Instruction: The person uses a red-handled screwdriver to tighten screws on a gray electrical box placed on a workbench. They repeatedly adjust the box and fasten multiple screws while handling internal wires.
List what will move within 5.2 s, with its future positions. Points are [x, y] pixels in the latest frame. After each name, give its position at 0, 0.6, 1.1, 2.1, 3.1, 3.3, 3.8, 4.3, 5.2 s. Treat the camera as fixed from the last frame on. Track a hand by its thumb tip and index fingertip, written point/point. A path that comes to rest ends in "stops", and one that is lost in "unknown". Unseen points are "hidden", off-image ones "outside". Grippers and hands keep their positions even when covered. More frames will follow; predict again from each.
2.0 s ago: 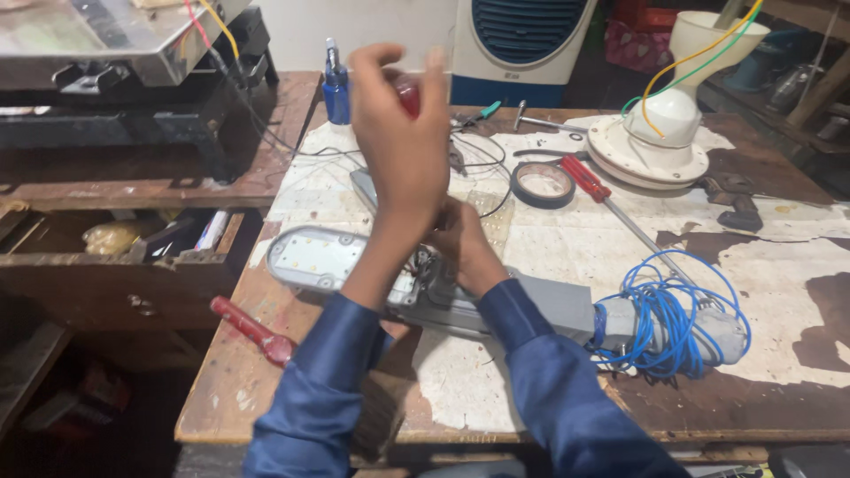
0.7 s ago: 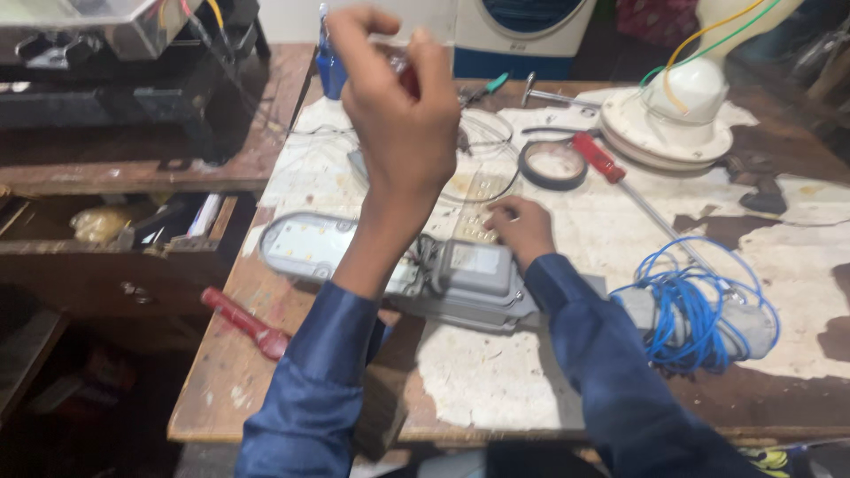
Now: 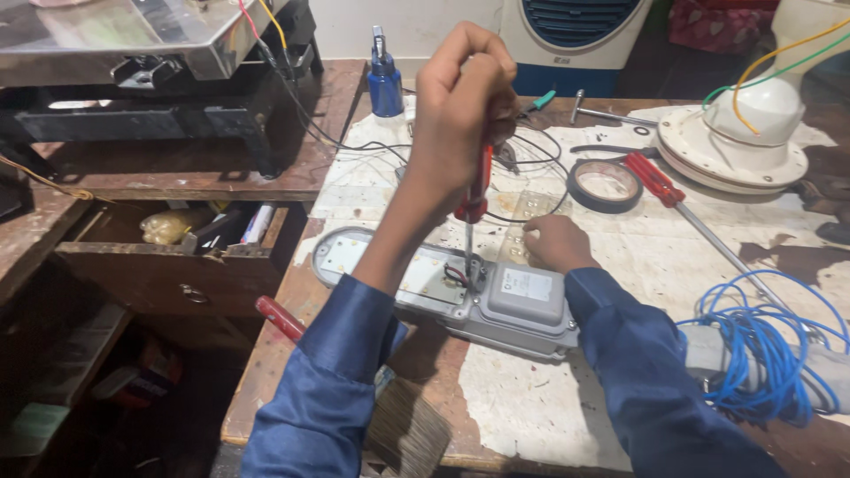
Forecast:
red-handled screwdriver: [478, 179] [481, 207] [480, 187] [471, 190] [429, 190] [420, 191] [384, 187] [354, 165] [389, 228]
small screw: hidden hidden hidden hidden [514, 189] [447, 208] [417, 250] hidden hidden
left hand: [499, 59]/[503, 71] [535, 47]/[501, 75] [544, 65]/[514, 91] [518, 73]/[492, 94] [438, 66]/[413, 94] [428, 61]/[402, 91] [403, 90]/[378, 108] [392, 118]/[368, 139] [437, 188]/[405, 198]
right hand: [526, 238]/[526, 230] [529, 243]/[530, 239] [533, 239]/[536, 237] [535, 234]/[534, 235] [520, 188]/[525, 182] [454, 204]/[458, 198] [420, 237]/[415, 230] [426, 245]/[428, 241] [386, 205]/[380, 172]

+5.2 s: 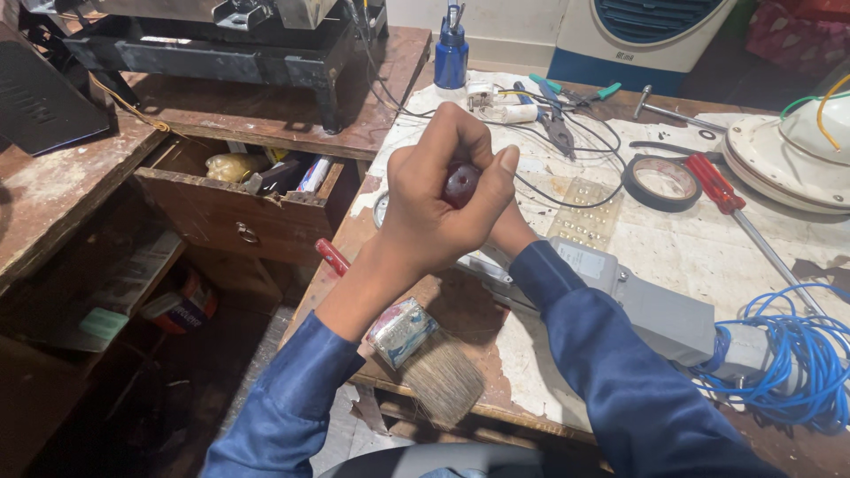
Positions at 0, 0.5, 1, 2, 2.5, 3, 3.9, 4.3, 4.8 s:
red-handled screwdriver: [461, 186] [459, 187] [451, 186] [458, 160] [450, 127] [447, 148] [461, 115] stops
left hand: [513, 154]/[481, 159] [509, 157]/[477, 160] [501, 156]/[468, 161] [510, 126]/[476, 134] [494, 87]/[467, 104] [467, 38]/[429, 44] [474, 4]/[466, 6] [488, 20]/[473, 18] [457, 15]/[462, 6]
right hand: [442, 172]/[441, 141] [453, 172]/[445, 161] [444, 172]/[437, 157] [445, 206]/[448, 187] [459, 218]/[464, 210] [455, 219]/[456, 209] [457, 216]/[468, 201] stops

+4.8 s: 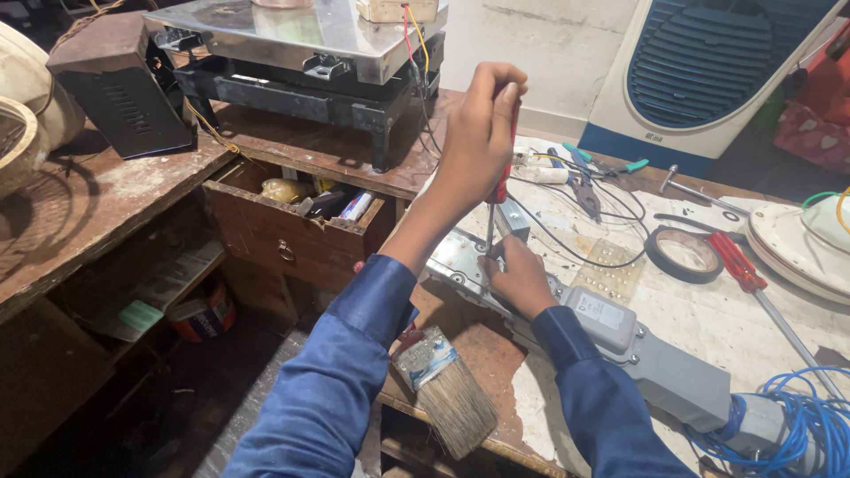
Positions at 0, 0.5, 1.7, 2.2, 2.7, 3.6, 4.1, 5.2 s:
left hand: [510, 91]/[514, 84] [556, 85]/[543, 67] [512, 80]/[519, 73] [535, 87]/[531, 82] [551, 100]/[538, 78] [536, 80]/[530, 77] [537, 89]/[537, 79] [548, 113]/[537, 99]
right hand: [481, 262]/[498, 256] [483, 262]/[495, 255] [496, 266]/[487, 253] [491, 265]/[491, 257] [507, 283]/[505, 270] [547, 266]/[562, 283] [634, 265]/[623, 281] [595, 301]/[616, 300]

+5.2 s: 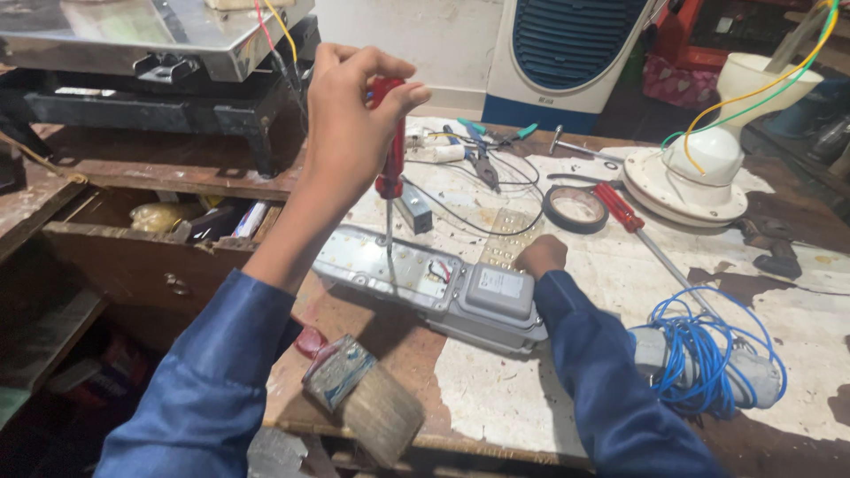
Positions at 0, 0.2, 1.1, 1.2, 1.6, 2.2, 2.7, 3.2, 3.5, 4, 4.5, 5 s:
red-handled screwdriver: [393, 162] [391, 166] [388, 157] [381, 157] [380, 155] [389, 155] [379, 157] [386, 163] [391, 164] [393, 168] [389, 177] [389, 197]
left hand: [417, 91]/[403, 78] [417, 89]/[408, 71] [386, 72]/[397, 58] [381, 72]/[389, 57] [373, 78]/[378, 53] [393, 80]/[399, 56] [371, 80]/[379, 52] [401, 87]/[400, 65] [406, 88]/[409, 75] [427, 95]/[412, 73] [405, 89]/[392, 70] [398, 72]/[399, 71]
right hand: [510, 265]/[529, 260] [511, 267]/[532, 258] [522, 259]/[534, 255] [521, 260]/[534, 255] [523, 263]/[533, 253] [517, 265]/[527, 256] [511, 268]/[522, 258] [513, 247]/[535, 249] [520, 222]/[527, 221] [501, 245]/[499, 238] [456, 257]/[453, 254] [446, 256]/[437, 250]

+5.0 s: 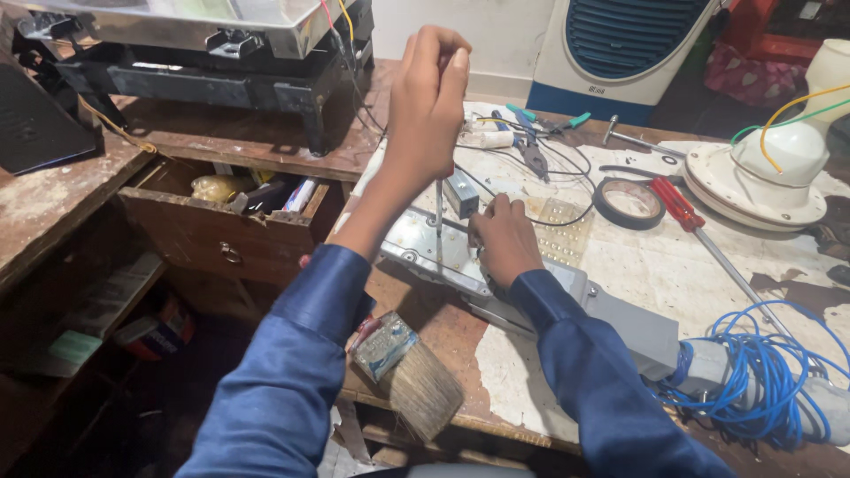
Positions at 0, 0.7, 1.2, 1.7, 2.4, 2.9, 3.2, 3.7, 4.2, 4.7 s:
red-handled screwdriver: [440, 179] [451, 157] [391, 162] [348, 149] [285, 213] [294, 225] [294, 224] [275, 221] [263, 224] [267, 229]
gray LED street light housing with blue wire: [568, 292] [568, 292] [567, 294] [559, 304] [553, 309] stops
small screw: hidden hidden hidden hidden hidden [380, 259] [387, 249] [395, 236] stops
left hand: [459, 51]/[460, 50] [499, 69]/[474, 98] [369, 50]/[368, 81] [366, 59]/[356, 94] [296, 155]/[284, 171] [240, 144]/[238, 163] [227, 143]/[230, 162] [127, 149]/[167, 177] [91, 159]/[143, 187] [103, 169]/[154, 196]
right hand: [488, 243]/[478, 237] [482, 254]/[475, 230] [491, 251]/[479, 234] [486, 269]/[475, 252] [433, 246]/[429, 246] [390, 259]/[392, 248] [387, 256]/[393, 246] [394, 246]/[399, 233] [397, 240]/[394, 230] [400, 237]/[396, 232]

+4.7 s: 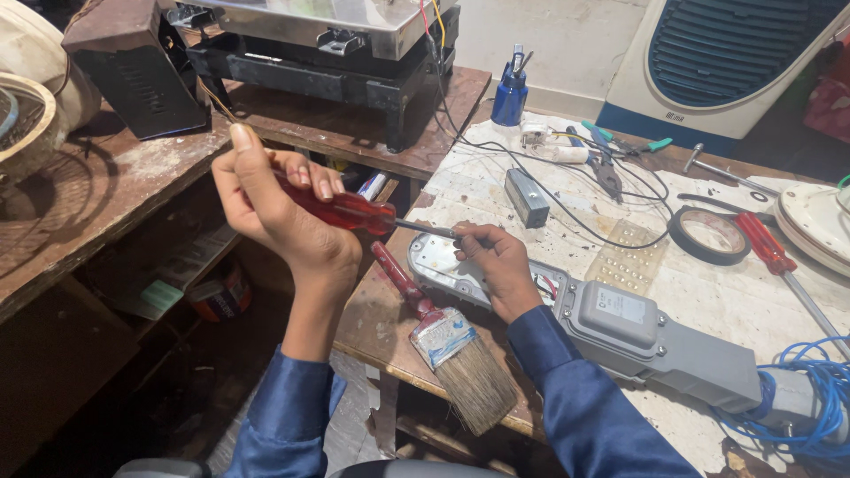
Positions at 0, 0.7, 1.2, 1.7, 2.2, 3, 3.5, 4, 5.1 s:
red-handled screwdriver: [356, 212] [379, 210] [378, 213] [383, 212] [385, 212] [395, 186] [413, 172] [437, 151] [447, 155]
small screw: [458, 235] [444, 252] [438, 253] [419, 255] stops
left hand: [235, 141]/[268, 170] [334, 117]/[328, 143] [337, 126]/[317, 139] [367, 133]/[344, 142] [377, 134]/[355, 144] [408, 106]/[359, 100] [425, 97]/[402, 78] [434, 71]/[454, 59] [468, 87]/[478, 67]
right hand: [462, 240]/[458, 235] [448, 255]/[446, 249] [437, 266]/[434, 247] [430, 278]/[417, 248] [434, 277]/[423, 250] [434, 274]/[423, 241] [423, 296]/[427, 248] [423, 295]/[430, 249] [421, 290]/[430, 248]

